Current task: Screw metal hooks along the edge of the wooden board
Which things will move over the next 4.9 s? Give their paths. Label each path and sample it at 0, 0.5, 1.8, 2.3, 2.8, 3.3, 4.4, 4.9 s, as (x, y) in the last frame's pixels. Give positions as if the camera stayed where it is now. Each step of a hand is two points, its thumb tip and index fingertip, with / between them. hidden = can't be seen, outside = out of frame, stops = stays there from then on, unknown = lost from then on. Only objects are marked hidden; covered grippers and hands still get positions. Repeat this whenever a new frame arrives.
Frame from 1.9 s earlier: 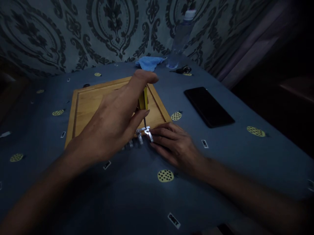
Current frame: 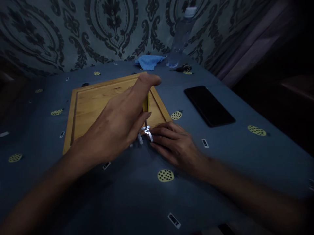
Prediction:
left hand: (148, 111)/(162, 81) (146, 112)/(167, 84) (154, 112)/(167, 83) (144, 112)/(166, 83) (149, 112)/(164, 83) (149, 112)/(166, 83) (143, 112)/(166, 83) (151, 112)/(169, 87)

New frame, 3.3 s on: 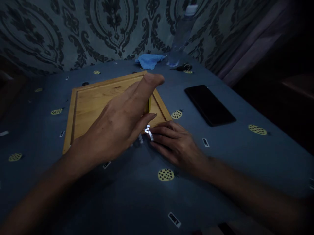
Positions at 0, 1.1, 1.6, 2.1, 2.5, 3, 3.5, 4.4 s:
yellow and black screwdriver: (149, 106) (146, 105) (149, 107) (145, 101) (144, 102) (149, 106) (149, 108) (147, 105)
left hand: (150, 111)/(167, 82) (144, 111)/(167, 82) (152, 111)/(170, 86) (144, 106)/(163, 77) (145, 108)/(164, 80) (150, 110)/(170, 84) (147, 111)/(172, 83) (146, 110)/(169, 81)

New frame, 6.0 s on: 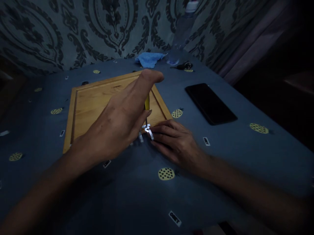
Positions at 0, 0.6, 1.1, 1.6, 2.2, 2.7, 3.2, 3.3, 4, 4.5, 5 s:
yellow and black screwdriver: (147, 103) (150, 107) (151, 104) (142, 97) (151, 152) (156, 190) (156, 190) (156, 190) (156, 190) (156, 190) (245, 128)
left hand: (145, 110)/(171, 80) (150, 111)/(169, 87) (150, 112)/(172, 80) (151, 105)/(165, 63) (179, 176)/(189, 171) (157, 150)/(158, 136) (150, 140)/(148, 115) (150, 140)/(148, 115) (148, 138)/(147, 116) stops
right hand: (151, 141)/(147, 140) (151, 141)/(146, 141) (151, 141)/(147, 141) (151, 140)/(147, 141) (153, 142)/(148, 142) (151, 142)/(146, 140) (152, 141)/(146, 140) (151, 141)/(146, 140) (164, 151)/(149, 143) (164, 206)/(145, 207) (213, 138)/(217, 124)

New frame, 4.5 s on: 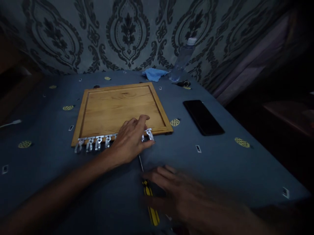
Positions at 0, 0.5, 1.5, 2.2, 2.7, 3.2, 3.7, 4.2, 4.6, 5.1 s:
yellow and black screwdriver: (148, 190) (222, 133) (172, 113) (168, 112) (171, 112) (168, 113) (157, 110) (161, 109) (177, 108) (168, 112)
right hand: (159, 201)/(143, 199) (200, 135)/(202, 126) (166, 113)/(169, 110) (158, 112)/(166, 114) (158, 115)/(162, 108) (154, 118)/(160, 111) (146, 114)/(146, 109) (149, 115)/(151, 109) (156, 111)/(164, 112) (149, 117)/(159, 116)

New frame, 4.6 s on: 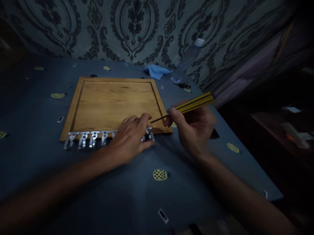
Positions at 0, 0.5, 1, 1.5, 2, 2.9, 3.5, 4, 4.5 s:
yellow and black screwdriver: (185, 108) (173, 112) (171, 114) (173, 112) (168, 112) (183, 108) (174, 112) (168, 113) (169, 112)
right hand: (166, 109)/(172, 112) (157, 115)/(165, 115) (154, 119)/(161, 119) (160, 114)/(157, 107) (154, 113)/(159, 112) (177, 101)/(179, 108) (167, 109)/(172, 114) (158, 115)/(164, 115) (158, 116)/(161, 112)

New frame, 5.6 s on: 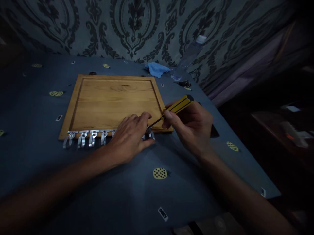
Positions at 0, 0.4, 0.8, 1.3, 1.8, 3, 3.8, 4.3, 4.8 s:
right hand: (160, 113)/(165, 110) (156, 119)/(161, 113) (154, 116)/(163, 115) (165, 112)/(167, 111) (160, 116)/(161, 111) (165, 110)/(170, 112) (160, 121)/(162, 116) (163, 121)/(164, 118) (158, 117)/(166, 115)

